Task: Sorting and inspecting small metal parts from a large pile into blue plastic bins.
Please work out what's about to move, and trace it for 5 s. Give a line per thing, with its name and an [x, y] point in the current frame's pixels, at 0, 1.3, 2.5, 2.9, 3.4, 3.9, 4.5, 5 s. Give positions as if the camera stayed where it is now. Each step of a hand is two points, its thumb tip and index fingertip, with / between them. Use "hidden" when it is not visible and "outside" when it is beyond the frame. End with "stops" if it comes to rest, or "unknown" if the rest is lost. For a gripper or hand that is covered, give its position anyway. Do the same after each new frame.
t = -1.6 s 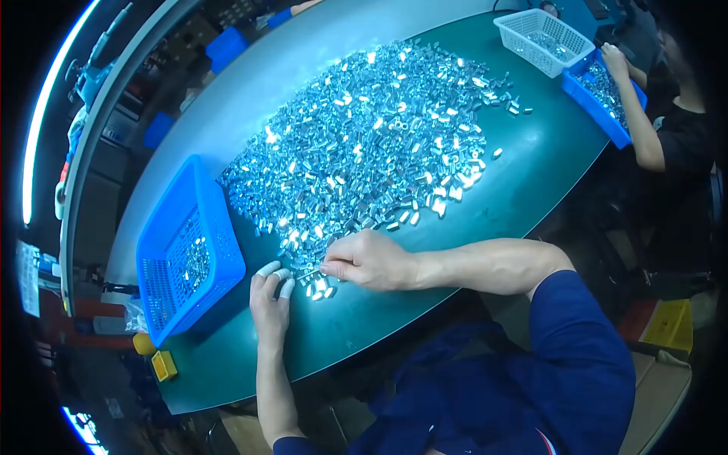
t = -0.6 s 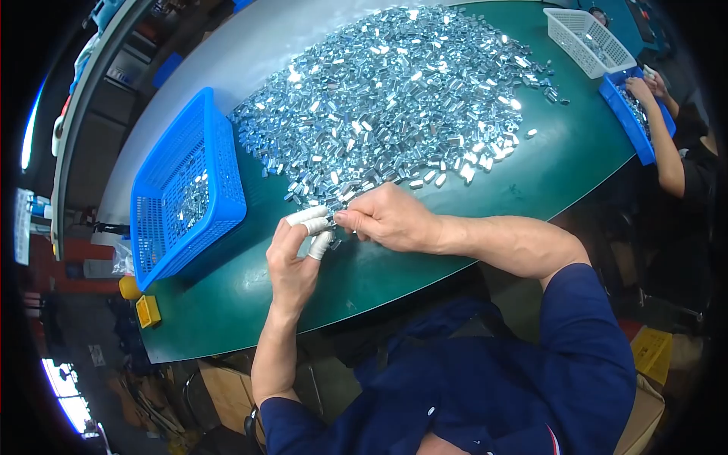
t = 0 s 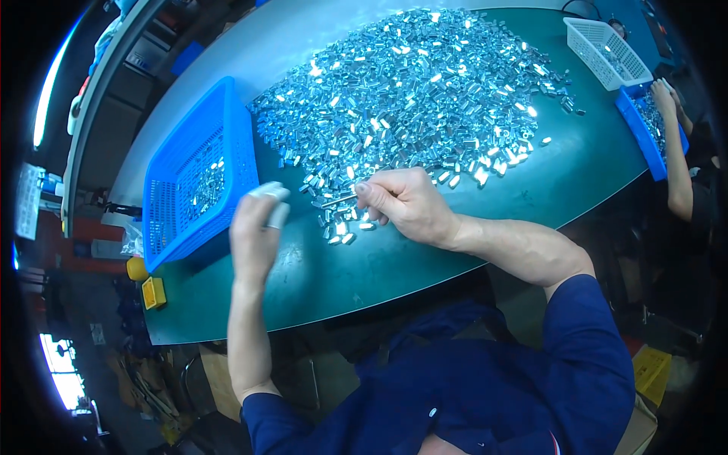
thin metal rod: [344, 199] [342, 215] [342, 212] [338, 195] [333, 211] [338, 205] [337, 217] [343, 221]
small metal sleeve: hidden hidden hidden hidden hidden [318, 216] [318, 223] [334, 222]
left hand: [281, 210]/[279, 191] [334, 226]/[329, 220] [336, 226]/[328, 221] [209, 192]/[198, 186] [320, 252]/[317, 242] [321, 236]/[315, 224] [310, 223]/[311, 208] [328, 227]/[322, 217]
right hand: [359, 188]/[364, 209] [350, 218]/[355, 214] [348, 216]/[357, 217] [355, 192]/[359, 193] [351, 206]/[355, 204] [355, 198]/[357, 199] [352, 214]/[352, 209] [352, 212]/[359, 220]

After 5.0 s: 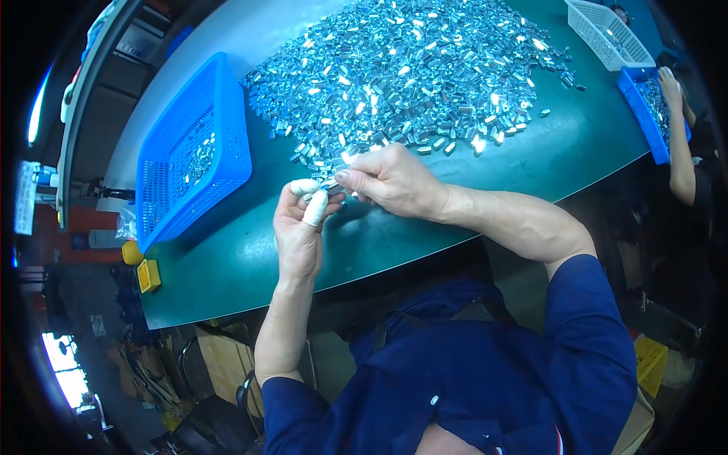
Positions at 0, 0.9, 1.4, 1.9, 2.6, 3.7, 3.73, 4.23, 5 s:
thin metal rod: [333, 185] [327, 175] [327, 181] [332, 174] [327, 147] [332, 187] [332, 185] [333, 193] [341, 156]
left hand: [318, 192]/[312, 182] [305, 192]/[303, 176] [295, 190]/[296, 177] [310, 192]/[301, 182] [197, 161]/[186, 152] [317, 205]/[311, 194] [317, 203]/[311, 192] [327, 205]/[318, 197] [208, 161]/[192, 153]
right hand: [341, 175]/[350, 185] [341, 164]/[351, 182] [340, 173]/[349, 180] [344, 160]/[349, 173] [348, 138]/[349, 164] [338, 175]/[345, 189] [339, 175]/[347, 188] [338, 182]/[340, 191] [358, 137]/[361, 166]

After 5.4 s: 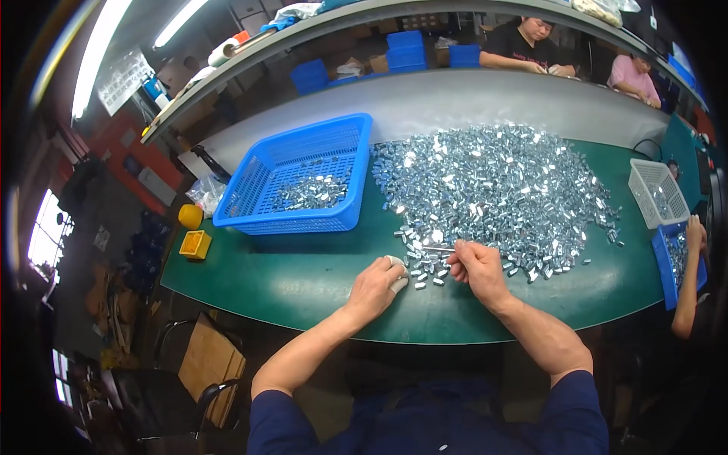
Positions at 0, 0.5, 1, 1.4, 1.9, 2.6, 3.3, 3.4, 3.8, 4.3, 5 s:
thin metal rod: [441, 249] [427, 246] [426, 268] [427, 273] [439, 240] [420, 267] [423, 264] [422, 265] [424, 273] [424, 278] [441, 239]
small metal sleeve: hidden [396, 255] [414, 268] [423, 274] hidden hidden hidden hidden hidden hidden hidden
small metal sleeve: hidden hidden hidden hidden hidden [401, 268] [404, 267] [405, 268] [410, 275] [420, 278] hidden
left hand: [405, 285]/[406, 276] [395, 264]/[392, 255] [411, 276]/[411, 264] [417, 281]/[421, 271] [346, 214]/[341, 198] [400, 273]/[401, 265] [401, 272]/[399, 264] [401, 272]/[398, 263] [408, 281]/[404, 273] [417, 283]/[415, 276] [335, 206]/[329, 198]
right hand: [459, 242]/[450, 264] [446, 248]/[440, 261] [438, 268]/[435, 272] [432, 272]/[434, 284] [458, 238]/[448, 253] [435, 263]/[433, 277] [437, 262]/[437, 272] [436, 263]/[436, 271] [435, 265]/[436, 280] [432, 277]/[431, 281] [458, 237]/[447, 259]

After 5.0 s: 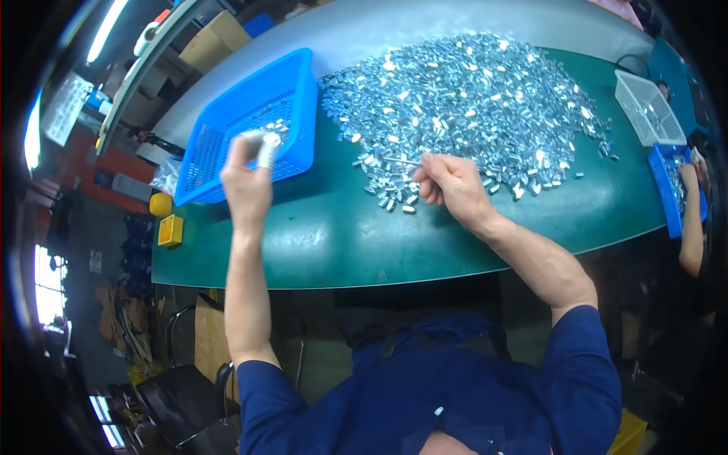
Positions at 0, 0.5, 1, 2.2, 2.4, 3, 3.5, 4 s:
thin metal rod: [405, 162] [409, 168] [399, 172] [390, 203] [394, 206] [401, 205] [410, 153] [401, 170]
small metal sleeve: hidden [395, 205] [393, 220] [375, 207] [383, 209] [397, 207] hidden hidden
left hand: [279, 149]/[271, 142] [393, 215]/[391, 205] [385, 226]/[387, 215] [371, 214]/[369, 205] [379, 216]/[377, 205] [393, 214]/[389, 204] [301, 157]/[295, 147] [374, 218]/[382, 208]
right hand: [424, 157]/[416, 184] [428, 161]/[419, 187] [418, 167]/[412, 188] [405, 197]/[410, 208] [403, 199]/[409, 216] [405, 200]/[407, 214] [433, 145]/[422, 173] [420, 160]/[412, 187]

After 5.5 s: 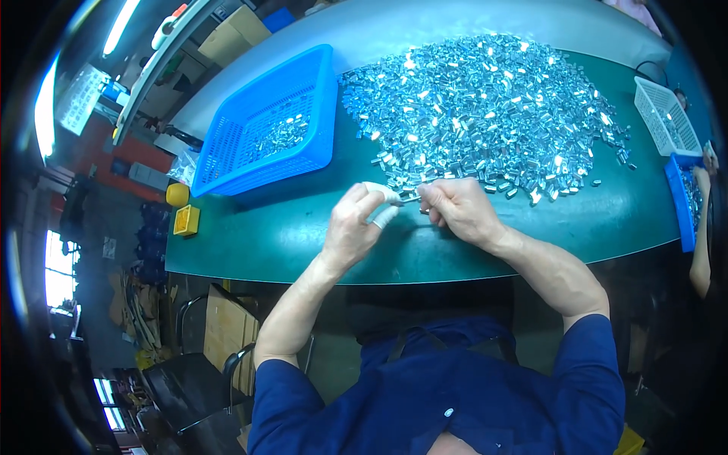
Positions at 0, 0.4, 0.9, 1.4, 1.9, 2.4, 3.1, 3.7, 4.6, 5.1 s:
thin metal rod: [412, 200] [433, 158] [430, 164] [408, 190] [405, 204] [414, 211] [421, 179] [423, 167] [411, 187] [413, 202]
small metal sleeve: hidden hidden hidden [384, 212] [388, 212] [408, 211] hidden hidden hidden hidden
small metal sleeve: hidden hidden hidden hidden hidden hidden hidden [379, 189] [391, 193] [404, 205]
left hand: [394, 211]/[394, 200] [337, 164]/[336, 145] [408, 215]/[409, 204] [383, 220]/[383, 206] [386, 220]/[383, 209] [402, 218]/[400, 207] [291, 140]/[282, 128] [376, 197]/[375, 186] [387, 196]/[387, 190] [404, 209]/[400, 201]
right hand: [421, 188]/[426, 211] [457, 149]/[444, 175] [451, 153]/[439, 176] [424, 180]/[423, 197] [418, 195]/[420, 202] [418, 195]/[427, 221] [442, 173]/[438, 182] [447, 162]/[439, 169] [428, 184]/[427, 191] [421, 190]/[425, 209]

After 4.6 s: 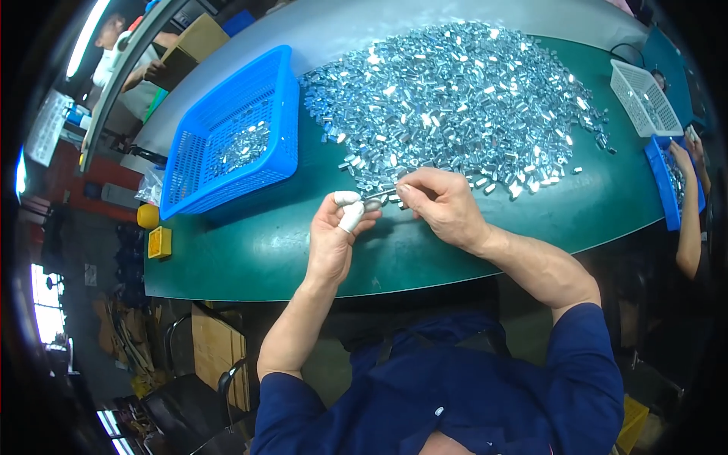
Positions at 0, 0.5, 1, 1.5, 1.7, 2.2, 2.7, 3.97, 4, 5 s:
thin metal rod: [382, 193] [386, 208] [398, 172] [392, 191] [389, 196] [385, 193] [382, 203] [385, 176] [384, 178] [388, 194]
small metal sleeve: [362, 200] [377, 213] hidden hidden hidden hidden hidden hidden hidden hidden
small metal sleeve: hidden hidden hidden hidden [346, 214] [346, 215] [364, 212] hidden hidden hidden
left hand: [358, 205]/[357, 197] [377, 217]/[372, 208] [285, 160]/[276, 145] [352, 218]/[352, 199] [347, 222]/[347, 207] [343, 224]/[340, 215] [361, 222]/[357, 211] [269, 151]/[262, 137] [286, 159]/[281, 145] [360, 194]/[363, 183]
right hand: [400, 190]/[400, 196] [393, 196]/[399, 214] [416, 160]/[414, 177] [408, 177]/[409, 193] [405, 177]/[408, 196] [399, 180]/[403, 194] [396, 192]/[402, 200] [406, 175]/[407, 188] [403, 176]/[405, 189] [404, 193]/[405, 194]

